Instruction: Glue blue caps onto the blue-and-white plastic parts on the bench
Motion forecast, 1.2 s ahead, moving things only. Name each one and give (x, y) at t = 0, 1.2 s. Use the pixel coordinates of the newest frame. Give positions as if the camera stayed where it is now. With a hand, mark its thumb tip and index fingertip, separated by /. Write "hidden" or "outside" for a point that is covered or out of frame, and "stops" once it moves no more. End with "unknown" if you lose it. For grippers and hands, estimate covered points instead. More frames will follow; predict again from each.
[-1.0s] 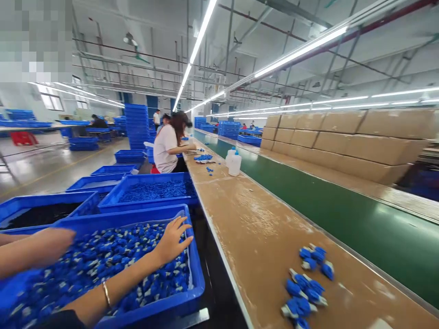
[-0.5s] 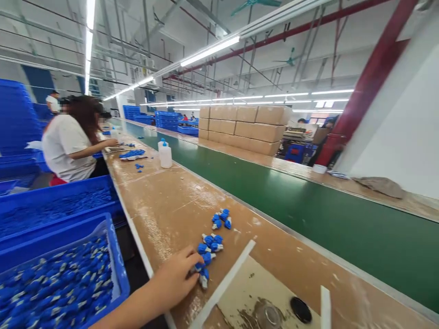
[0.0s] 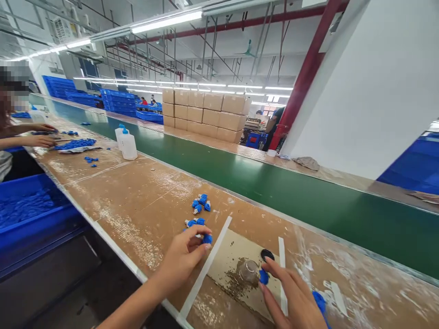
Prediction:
blue-and-white plastic part: (206, 239) (224, 264)
small blue cap: (264, 276) (226, 261)
left hand: (208, 245)/(209, 235) (224, 265)/(227, 248)
right hand: (263, 286)/(264, 261) (228, 275)/(233, 257)

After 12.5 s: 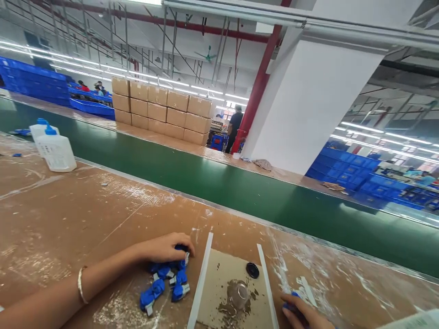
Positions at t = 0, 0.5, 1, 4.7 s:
blue-and-white plastic part: (182, 249) (185, 250) (187, 243) (202, 291)
small blue cap: hidden hidden (277, 305) (206, 289)
left hand: (183, 257)/(196, 259) (189, 260)/(197, 254) (188, 245)/(196, 245) (211, 307)/(213, 286)

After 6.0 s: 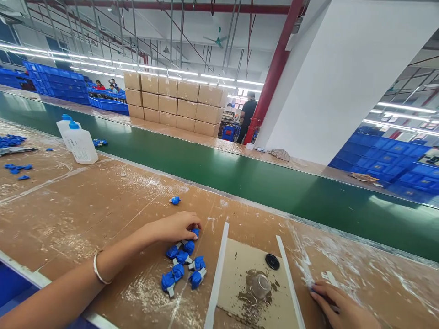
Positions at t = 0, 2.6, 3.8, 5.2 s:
blue-and-white plastic part: (195, 233) hidden (180, 209) (180, 209)
blue-and-white plastic part: hidden (191, 245) (222, 259) (214, 270)
small blue cap: hidden (316, 293) (288, 287) (218, 268)
left hand: (196, 237)/(201, 234) (193, 220)/(197, 221) (226, 259)/(229, 254) (229, 286)/(233, 263)
right hand: (316, 291)/(310, 290) (321, 293)/(316, 290) (296, 298)/(292, 271) (223, 296)/(225, 270)

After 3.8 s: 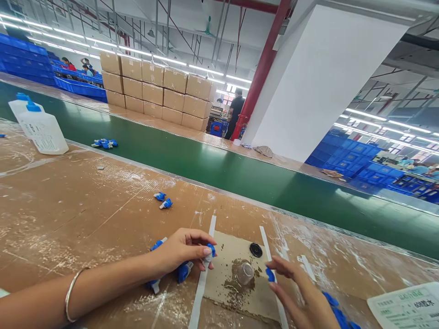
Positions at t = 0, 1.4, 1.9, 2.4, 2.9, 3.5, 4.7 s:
blue-and-white plastic part: (209, 253) (201, 265) hidden hidden hidden hidden hidden
small blue cap: (270, 274) (205, 263) hidden hidden hidden hidden hidden
blue-and-white plastic part: hidden hidden (185, 258) (185, 258) (187, 256) (190, 240) (213, 261)
left hand: (214, 253)/(216, 248) (216, 279)/(220, 256) (179, 210)/(184, 210) (157, 197)/(160, 195) (184, 267)/(187, 259) (191, 245)/(201, 245) (214, 267)/(220, 249)
right hand: (277, 283)/(274, 259) (210, 289)/(212, 263) (329, 294)/(326, 292) unknown

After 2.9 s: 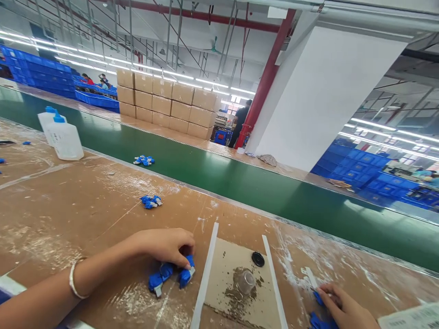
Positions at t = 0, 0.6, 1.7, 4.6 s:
blue-and-white plastic part: (189, 261) (192, 245) (215, 266) hidden
bunch of blue-and-white plastic parts: (151, 201) (151, 201) (151, 201) (192, 199)
left hand: (186, 270)/(189, 262) (193, 249)/(203, 249) (215, 270)/(221, 253) (202, 185)/(202, 183)

